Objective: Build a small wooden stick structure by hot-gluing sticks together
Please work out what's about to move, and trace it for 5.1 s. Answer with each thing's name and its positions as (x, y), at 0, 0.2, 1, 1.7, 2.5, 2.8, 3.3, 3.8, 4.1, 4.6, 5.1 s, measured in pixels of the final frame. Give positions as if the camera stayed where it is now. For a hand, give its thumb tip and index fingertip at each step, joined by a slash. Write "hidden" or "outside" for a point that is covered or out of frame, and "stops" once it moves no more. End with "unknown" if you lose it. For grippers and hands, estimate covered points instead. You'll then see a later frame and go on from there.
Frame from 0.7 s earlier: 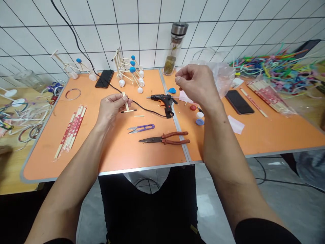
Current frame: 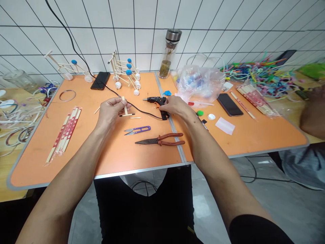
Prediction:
T-shaped wooden stick assembly: (125, 108) (126, 108) (124, 107) (124, 106) (121, 102) (125, 103) stops
black hot glue gun: (159, 102) (160, 102) (160, 79) (158, 74) (149, 87) (149, 88) (146, 90) stops
right hand: (160, 109)/(166, 109) (160, 109)/(164, 107) (159, 92)/(166, 92) (158, 77)/(162, 88) (146, 92)/(151, 101) (145, 94)/(151, 100) (144, 93)/(149, 104) (144, 94)/(150, 104) stops

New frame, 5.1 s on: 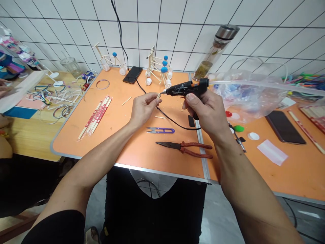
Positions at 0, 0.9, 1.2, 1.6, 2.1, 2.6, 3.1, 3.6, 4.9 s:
T-shaped wooden stick assembly: (157, 100) (157, 100) (157, 100) (158, 100) (157, 99) (157, 99) (157, 99) (157, 99) (151, 95)
black hot glue gun: (190, 89) (191, 88) (191, 88) (191, 89) (191, 88) (192, 88) (192, 88) (192, 88) (192, 105)
left hand: (164, 98)/(162, 99) (165, 98)/(162, 99) (165, 98)/(162, 99) (164, 99)/(162, 99) (164, 98)/(162, 98) (164, 98)/(162, 98) (164, 98)/(161, 98) (164, 97)/(160, 97) (154, 95)/(155, 93)
right hand: (185, 93)/(186, 106) (185, 92)/(186, 105) (185, 93)/(189, 106) (185, 93)/(189, 106) (185, 92)/(189, 106) (185, 92)/(190, 106) (185, 93)/(189, 103) (184, 92)/(190, 105) (196, 108)/(195, 109)

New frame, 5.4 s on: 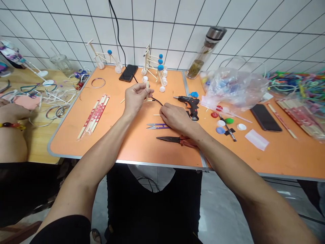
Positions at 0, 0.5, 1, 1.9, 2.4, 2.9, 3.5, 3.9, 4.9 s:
T-shaped wooden stick assembly: (148, 91) (150, 94) (163, 106) stops
short wooden stick: (157, 115) (169, 95) (174, 90) (169, 95) stops
left hand: (151, 88)/(150, 87) (155, 89)/(153, 89) (170, 103)/(167, 102) stops
right hand: (162, 112)/(162, 115) (175, 98)/(171, 97) (172, 91)/(175, 93) (169, 94)/(170, 97) (168, 95)/(169, 97) (168, 96)/(169, 97) (168, 96)/(169, 97) (170, 92)/(169, 95) (167, 95)/(168, 95)

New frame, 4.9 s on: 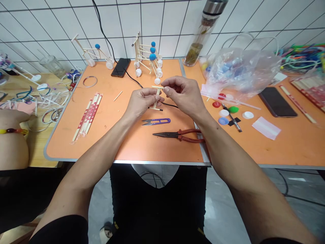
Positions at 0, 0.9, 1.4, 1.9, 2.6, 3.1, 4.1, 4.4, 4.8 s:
T-shaped wooden stick assembly: (156, 99) (157, 100) (157, 100) (155, 98) (148, 91) (153, 94) (151, 97) stops
short wooden stick: (158, 87) (159, 88) (159, 88) (156, 85) (143, 78) (150, 82) (147, 88) stops
left hand: (164, 96)/(161, 94) (164, 97)/(162, 95) (165, 97)/(162, 94) (163, 94)/(159, 93) (153, 83)/(149, 86) (161, 87)/(155, 90) (148, 82)/(145, 84) (146, 87)/(146, 85) (145, 91)/(148, 86)
right hand: (158, 88)/(161, 87) (157, 88)/(161, 90) (158, 88)/(160, 91) (162, 82)/(163, 84) (148, 106)/(151, 102) (149, 101)/(155, 105) (150, 105)/(153, 108) stops

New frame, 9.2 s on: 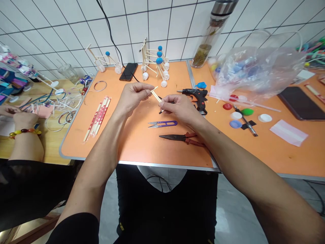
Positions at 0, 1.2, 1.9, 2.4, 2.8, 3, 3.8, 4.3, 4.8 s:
T-shaped wooden stick assembly: (157, 98) (154, 91) (161, 97) (165, 101) stops
short wooden stick: (152, 90) (150, 78) (164, 85) (170, 90) stops
left hand: (152, 93)/(153, 88) (163, 86)/(155, 94) (171, 95)/(163, 101) (176, 100)/(166, 104) (175, 100)/(167, 104) (175, 101)/(167, 104) (172, 101)/(167, 104) stops
right hand: (158, 106)/(161, 109) (161, 92)/(166, 97) (173, 83)/(174, 84) (170, 88)/(166, 86) (169, 90)/(165, 88) (169, 90)/(165, 89) (170, 92)/(164, 90) stops

